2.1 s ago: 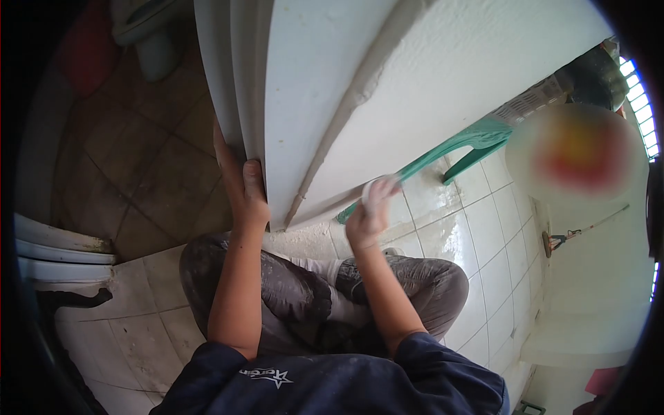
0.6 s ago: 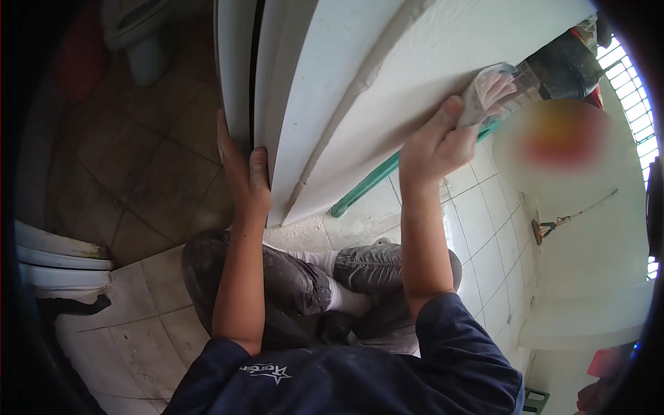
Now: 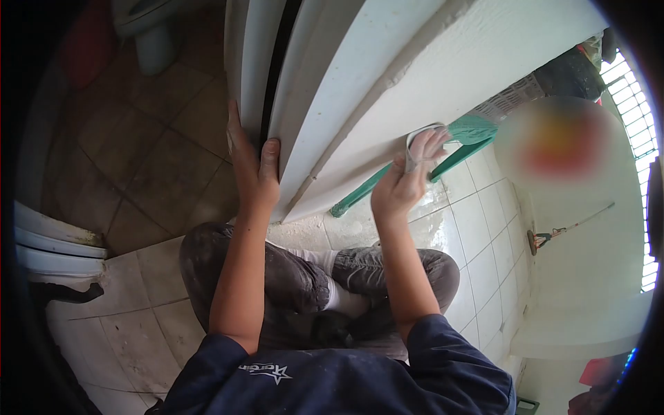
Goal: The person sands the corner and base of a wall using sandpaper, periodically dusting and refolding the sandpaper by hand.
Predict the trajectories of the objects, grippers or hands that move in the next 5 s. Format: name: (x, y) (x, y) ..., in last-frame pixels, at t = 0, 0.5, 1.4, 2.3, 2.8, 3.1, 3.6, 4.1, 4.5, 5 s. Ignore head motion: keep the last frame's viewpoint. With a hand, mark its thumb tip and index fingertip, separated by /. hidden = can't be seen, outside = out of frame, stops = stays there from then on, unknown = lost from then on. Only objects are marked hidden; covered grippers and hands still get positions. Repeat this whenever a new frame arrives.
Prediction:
dusty folded sandpaper: (422, 143) (479, 105) (473, 95) (405, 160) (441, 133) (396, 161) (427, 142) (373, 224) (366, 238) (363, 235)
right hand: (408, 147)/(431, 121) (445, 116)/(474, 92) (421, 130)/(447, 97) (391, 166)/(409, 145) (426, 143)/(452, 118) (390, 173)/(405, 147) (419, 154)/(439, 125) (366, 227)/(373, 211) (386, 232)/(369, 223) (377, 230)/(361, 218)

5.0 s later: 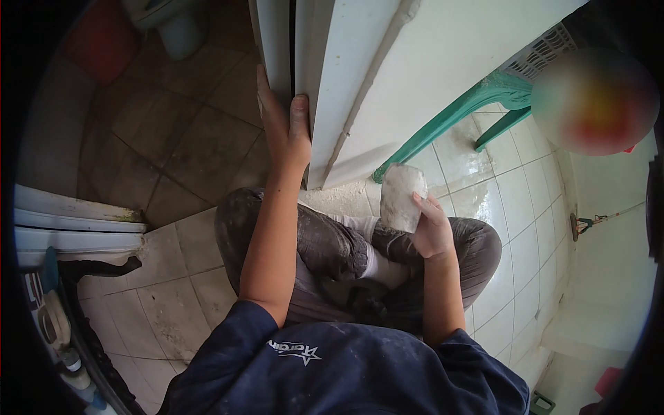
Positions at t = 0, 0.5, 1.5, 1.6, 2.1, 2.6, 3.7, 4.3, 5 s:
dusty folded sandpaper: (402, 197) (421, 197) (397, 203) (393, 204) (363, 175) (366, 173) (370, 172) (371, 172) (371, 165)
left hand: (300, 99)/(261, 68) (300, 97)/(265, 65) (305, 98)/(271, 62) (303, 96)/(270, 62) (298, 98)/(270, 66) (289, 101)/(267, 73) (299, 100)/(264, 68) (289, 104)/(264, 77) (281, 104)/(281, 92)
right hand: (416, 192)/(400, 180) (421, 192)/(421, 205) (405, 195)/(400, 194) (404, 195)/(398, 194) (369, 169)/(363, 168) (359, 174)/(356, 176) (368, 173)/(371, 178) (371, 180)/(370, 184) (373, 177)/(369, 179)

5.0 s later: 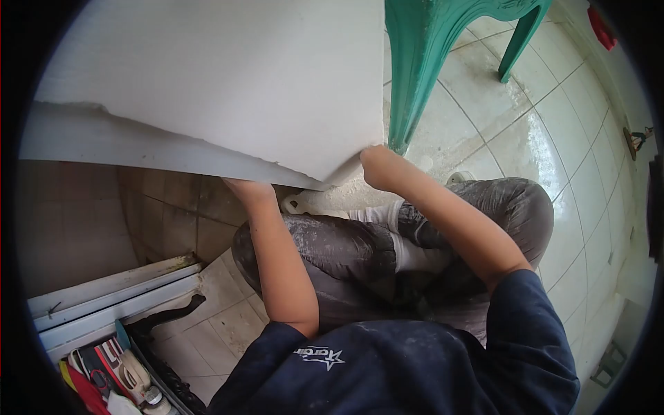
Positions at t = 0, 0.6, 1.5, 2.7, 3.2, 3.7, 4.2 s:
dusty folded sandpaper: (364, 153) (365, 145) (371, 147) (378, 143) (382, 138) (389, 138) (373, 146)
left hand: (223, 148)/(225, 130) (225, 149)/(224, 132) (228, 148)/(225, 132) (227, 148)/(226, 132) (233, 148)/(223, 137) (220, 150)/(216, 131) (220, 153)/(211, 130)
right hand: (370, 166)/(368, 169) (377, 162)/(372, 165) (382, 161)/(379, 163) (385, 148)/(386, 151) (393, 140)/(393, 143) (392, 142)/(400, 142) (378, 153)/(381, 156)

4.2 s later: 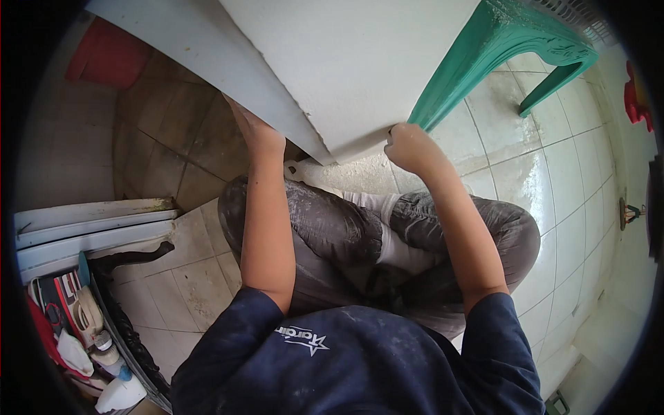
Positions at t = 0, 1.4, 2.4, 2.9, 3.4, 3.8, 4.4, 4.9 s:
dusty folded sandpaper: (391, 134) (377, 127) (364, 141) (360, 145) (363, 137) (365, 138) (366, 131) (365, 143)
left hand: (243, 93)/(237, 70) (260, 86)/(240, 71) (262, 88)/(248, 71) (262, 93)/(249, 77) (260, 92)/(252, 76) (257, 89)/(263, 92) (255, 89)/(248, 75) (254, 89)/(250, 70)
right hand: (394, 142)/(396, 145) (385, 137)/(382, 136) (372, 153)/(367, 153) (368, 157)/(363, 156) (370, 156)/(364, 154) (374, 152)/(369, 152) (373, 149)/(366, 147) (363, 156)/(361, 155)

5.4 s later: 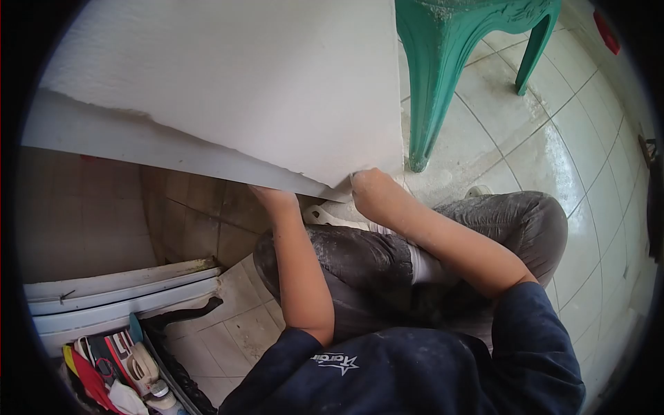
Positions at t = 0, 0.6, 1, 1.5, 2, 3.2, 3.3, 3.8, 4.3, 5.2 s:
dusty folded sandpaper: (355, 177) (356, 175) (358, 179) (359, 175) (360, 179) (343, 185) (353, 187) (346, 183) (354, 185) (346, 183)
left hand: (258, 157)/(256, 143) (257, 155)/(252, 141) (263, 156)/(250, 142) (261, 153)/(250, 136) (260, 156)/(249, 140) (255, 154)/(238, 138) (260, 154)/(238, 136) (250, 151)/(253, 137) (256, 151)/(256, 139) (256, 155)/(258, 144)
right hand: (365, 190)/(360, 191) (367, 191)/(360, 190) (367, 187)/(362, 186) (370, 188)/(365, 187) (368, 187)/(362, 184) (350, 194)/(349, 197) (355, 192)/(357, 195) (349, 194)/(345, 194) (360, 193)/(356, 194) (351, 193)/(352, 194)

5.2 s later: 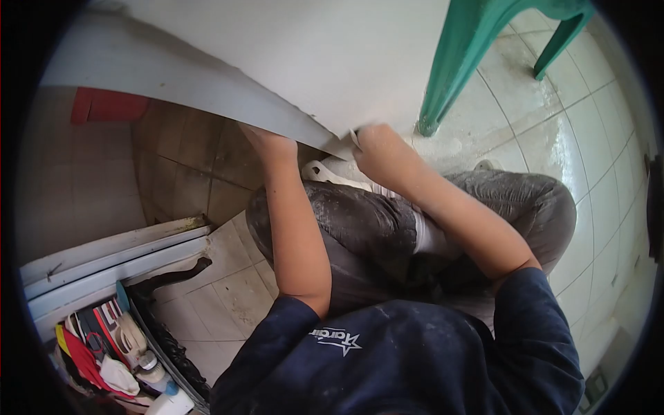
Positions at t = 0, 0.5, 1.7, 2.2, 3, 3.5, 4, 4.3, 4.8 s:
dusty folded sandpaper: (356, 137) (365, 141) (465, 286) (469, 273) (451, 133) (454, 133) (451, 137) (455, 136) (464, 108)
left hand: (257, 98)/(259, 88) (252, 95)/(248, 75) (168, 224)/(128, 179) (459, 289)/(461, 259) (438, 133)/(428, 97) (436, 129)/(427, 95) (428, 132)/(442, 110) (434, 130)/(431, 99) (440, 168)/(434, 144)
right hand: (361, 148)/(361, 149) (372, 153)/(364, 150) (443, 301)/(440, 291) (471, 289)/(481, 269) (465, 146)/(456, 126) (458, 135)/(447, 106) (454, 138)/(448, 111) (465, 147)/(459, 122) (487, 126)/(474, 124)

